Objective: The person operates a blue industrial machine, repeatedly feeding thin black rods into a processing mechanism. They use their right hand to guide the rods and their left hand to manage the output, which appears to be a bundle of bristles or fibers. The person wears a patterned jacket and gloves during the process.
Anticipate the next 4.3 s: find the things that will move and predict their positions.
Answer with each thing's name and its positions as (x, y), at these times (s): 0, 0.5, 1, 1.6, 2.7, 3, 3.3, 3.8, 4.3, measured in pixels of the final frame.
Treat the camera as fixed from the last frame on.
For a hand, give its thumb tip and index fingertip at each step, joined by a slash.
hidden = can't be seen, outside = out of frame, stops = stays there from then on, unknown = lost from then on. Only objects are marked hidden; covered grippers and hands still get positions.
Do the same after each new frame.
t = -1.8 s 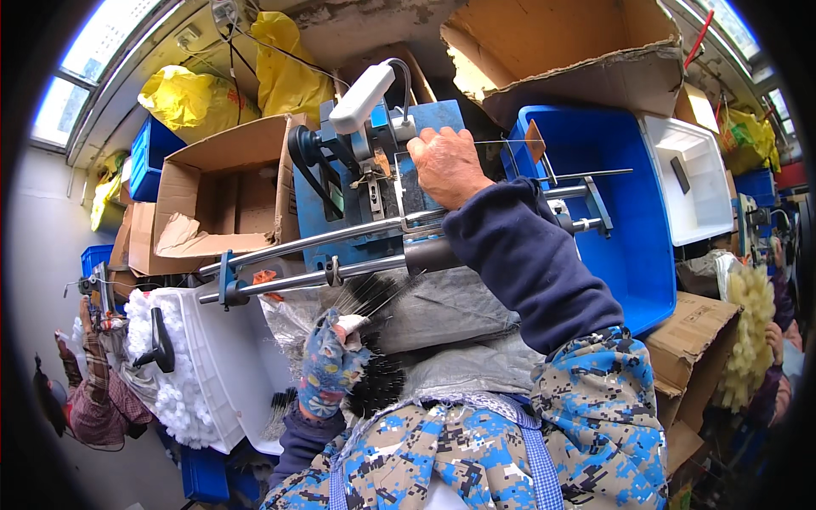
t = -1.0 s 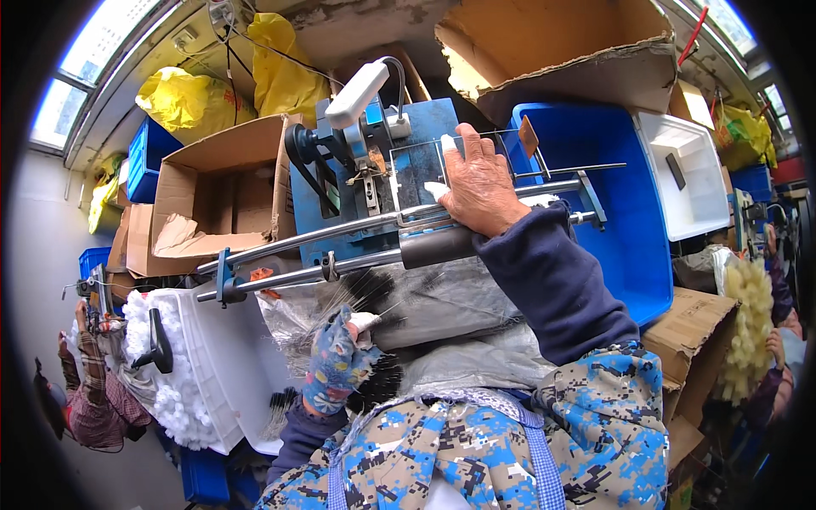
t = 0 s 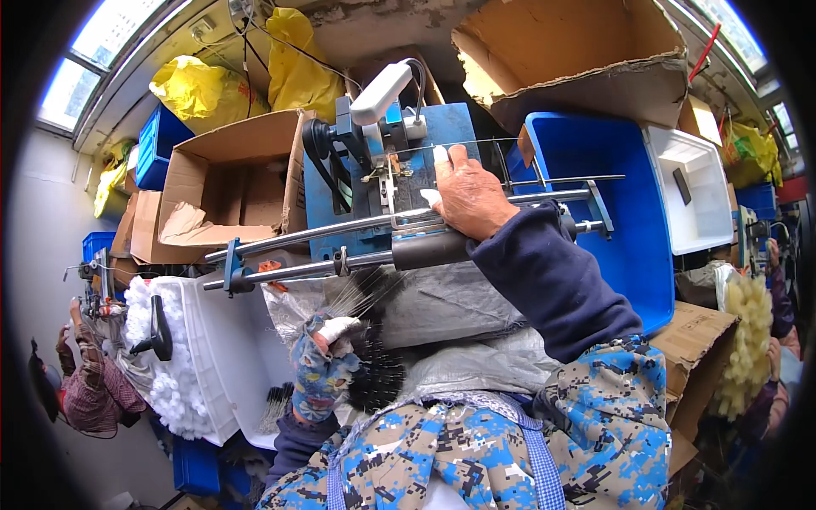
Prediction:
sliding metal carriage with dark grip: (436, 249) (452, 247) (452, 247) (452, 247) (452, 247) (455, 247) (424, 251) (451, 247) (451, 248)
bundle of black wire brushes: (365, 338) (357, 340) (372, 335) (368, 336) (370, 336) (369, 336) (367, 338) (358, 337) (348, 343)
thin wire brush with black bristles: (456, 144) (473, 169) hidden hidden hidden hidden hidden hidden hidden
thin wire brush with black bristles: hidden hidden (501, 184) (475, 143) (473, 142) (470, 143) (448, 145) (463, 143) (467, 255)
left hand: (348, 345)/(346, 320) (315, 339)/(312, 323) (370, 350)/(379, 335) (353, 323)/(357, 317) (366, 325)/(367, 319) (354, 325)/(357, 319) (354, 326)/(359, 321) (309, 327)/(313, 316) (277, 333)/(284, 321)
right hand: (431, 195)/(443, 156) (498, 187)/(493, 185) (501, 185)/(467, 188) (432, 158)/(427, 153) (433, 160)/(431, 144) (448, 195)/(459, 156) (414, 193)/(432, 153) (451, 186)/(457, 160) (505, 256)/(491, 246)

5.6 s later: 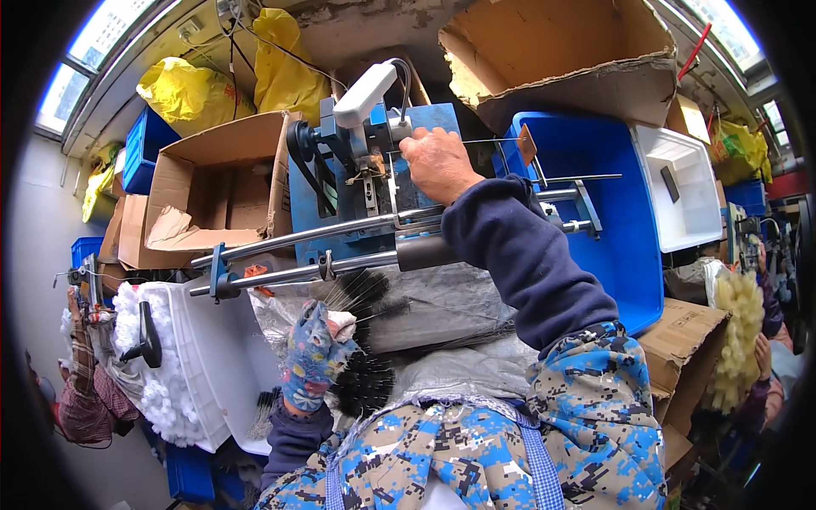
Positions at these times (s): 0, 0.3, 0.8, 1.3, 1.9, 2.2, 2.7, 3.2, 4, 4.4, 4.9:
sliding metal carriage with dark grip: (433, 251) (433, 251) (403, 255) (444, 249) (436, 252) (436, 252) (436, 252) (436, 252) (434, 252) (380, 260) (442, 249)
thin wire brush with black bristles: (459, 143) (458, 144) (429, 146) (453, 143) hidden hidden hidden hidden hidden hidden hidden
thin wire brush with black bristles: hidden hidden hidden hidden hidden (471, 197) (469, 147) (461, 147) (447, 145) (411, 150) (459, 140)
left hand: (348, 335)/(351, 318) (343, 336)/(345, 323) (348, 339)/(349, 326) (326, 331)/(323, 320) (325, 332)/(319, 310) (352, 332)/(350, 315) (327, 330)/(324, 315) (342, 327)/(345, 317) (361, 327)/(366, 320) (349, 332)/(351, 323) (347, 322)/(347, 314)
right hand: (412, 159)/(408, 155) (429, 169)/(431, 142) (393, 195)/(411, 154) (440, 184)/(448, 159) (451, 304)/(426, 281) (459, 218)/(433, 208) (423, 158)/(423, 154) (419, 158)/(417, 156) (419, 195)/(435, 157) (376, 198)/(392, 170) (465, 150)/(462, 145)

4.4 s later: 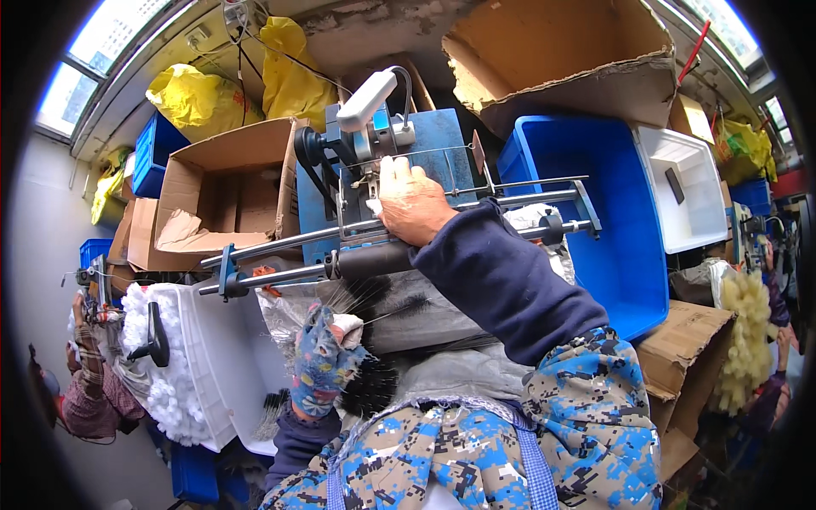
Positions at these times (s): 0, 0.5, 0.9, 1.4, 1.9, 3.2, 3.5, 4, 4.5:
sliding metal carriage with dark grip: (381, 260) (441, 249) (441, 249) (441, 249) (441, 249) (421, 254) (370, 263) (444, 248) (439, 249)
thin wire brush with black bristles: (412, 154) (459, 144) hidden hidden hidden hidden hidden hidden hidden
thin wire brush with black bristles: hidden hidden hidden (460, 165) (460, 150) (440, 150) (404, 155) (454, 148) (465, 208)
left hand: (353, 332)/(355, 323) (351, 322)/(351, 314) (338, 327)/(334, 317) (335, 333)/(321, 303) (336, 334)/(334, 316) (358, 336)/(364, 324) (358, 339)/(360, 328) (352, 340)/(352, 327) (344, 340)/(337, 333)
right hand: (379, 202)/(393, 174) (465, 153)/(461, 148) (443, 308)/(429, 293) (426, 164)/(416, 154) (422, 163)/(419, 158) (412, 199)/(428, 157) (370, 205)/(386, 168) (450, 179)/(454, 156) (500, 221)/(497, 223)

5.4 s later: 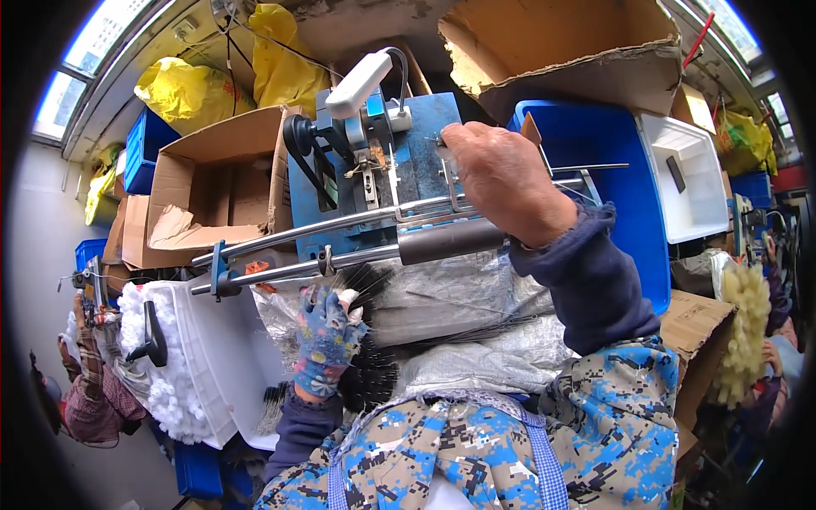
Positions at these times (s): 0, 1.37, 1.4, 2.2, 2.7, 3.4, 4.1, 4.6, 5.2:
sliding metal carriage with dark grip: (447, 241) (447, 241) (447, 241) (447, 241) (448, 241) (418, 247) (445, 242) stops
thin wire brush with black bristles: (451, 153) (467, 134) (467, 135) (465, 132) (460, 131) (440, 135) (458, 131) (455, 158) hidden
left hand: (360, 314)/(352, 296) (344, 329)/(340, 310) (345, 331)/(340, 308) (349, 332)/(351, 315) (359, 328)/(360, 312) (351, 331)/(354, 318) (349, 330)/(349, 318) (341, 333)/(339, 319) (357, 346)/(355, 332)
right hand: (455, 153)/(448, 139) (418, 151)/(416, 146) (419, 151)/(416, 146) (429, 151)/(432, 136) (438, 189)/(450, 142) (414, 190)/(428, 142) (445, 184)/(453, 149) (495, 173)/(490, 175) (408, 288)/(378, 282)

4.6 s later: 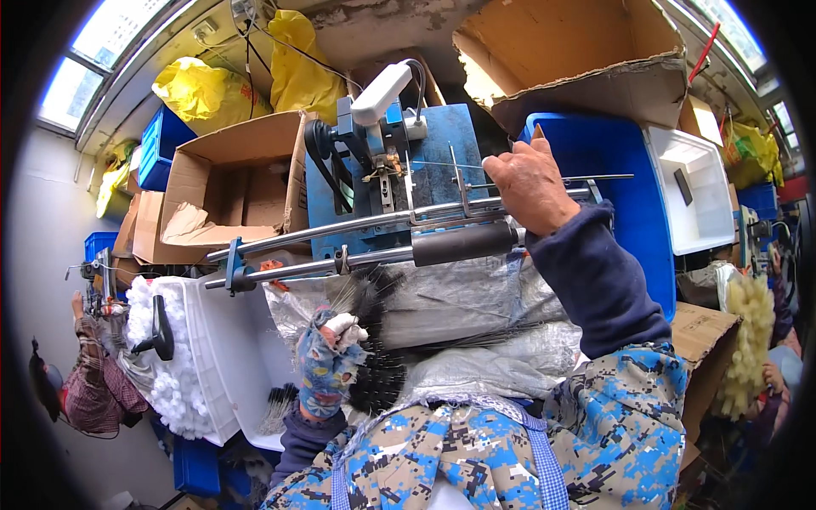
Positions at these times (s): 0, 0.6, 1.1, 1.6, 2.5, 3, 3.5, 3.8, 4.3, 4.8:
sliding metal carriage with dark grip: (462, 242) (462, 242) (462, 242) (462, 242) (458, 241) (451, 244) (424, 246) (390, 254) (458, 246) (458, 246)
thin wire brush with black bristles: hidden (409, 283) (492, 135) (479, 143) (473, 141) (467, 142) (449, 144) (423, 148) (470, 140) hidden
left hand: (354, 331)/(353, 317) (369, 343)/(368, 329) (351, 325)/(342, 299) (367, 322)/(371, 310) (377, 332)/(382, 320) (383, 331)/(390, 319) (385, 342)/(386, 323) (375, 336)/(381, 323) (332, 319)/(328, 309) (333, 324)/(333, 312)
right hand: (507, 182)/(502, 182) (427, 279)/(398, 273) (435, 150)/(433, 146) (438, 156)/(431, 150) (451, 187)/(464, 155) (442, 192)/(458, 152) (415, 194)/(432, 152) (385, 199)/(403, 161) (475, 144)/(480, 124) (440, 306)/(424, 284)

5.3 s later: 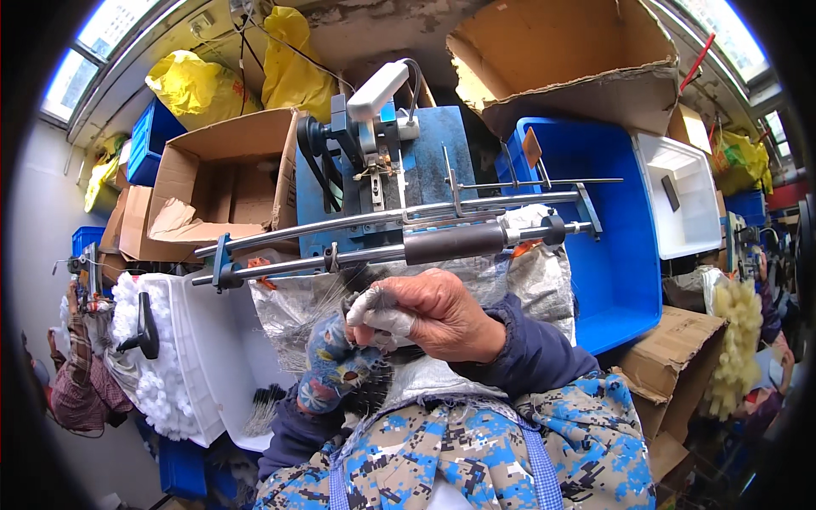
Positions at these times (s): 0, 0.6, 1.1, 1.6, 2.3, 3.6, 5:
sliding metal carriage with dark grip: (454, 242) (454, 242) (454, 242) (454, 242) (380, 254) (443, 242) (443, 242)
thin wire brush with black bristles: (370, 312) (476, 144) (470, 147) (463, 143) (414, 147) hidden hidden
thin wire brush with black bristles: hidden hidden hidden hidden hidden (391, 296) (467, 147)
left hand: (377, 337)/(373, 322) (326, 328)/(322, 309) (326, 326)/(323, 317) (333, 327)/(332, 318) (335, 335)/(339, 325) (370, 338)/(365, 325) (343, 324)/(349, 311)
right hand: (378, 319)/(357, 308) (428, 154)/(426, 152) (426, 156)/(425, 152) (424, 156)/(425, 148) (375, 194)/(395, 161) (399, 288)/(374, 288) (422, 155)/(419, 153)

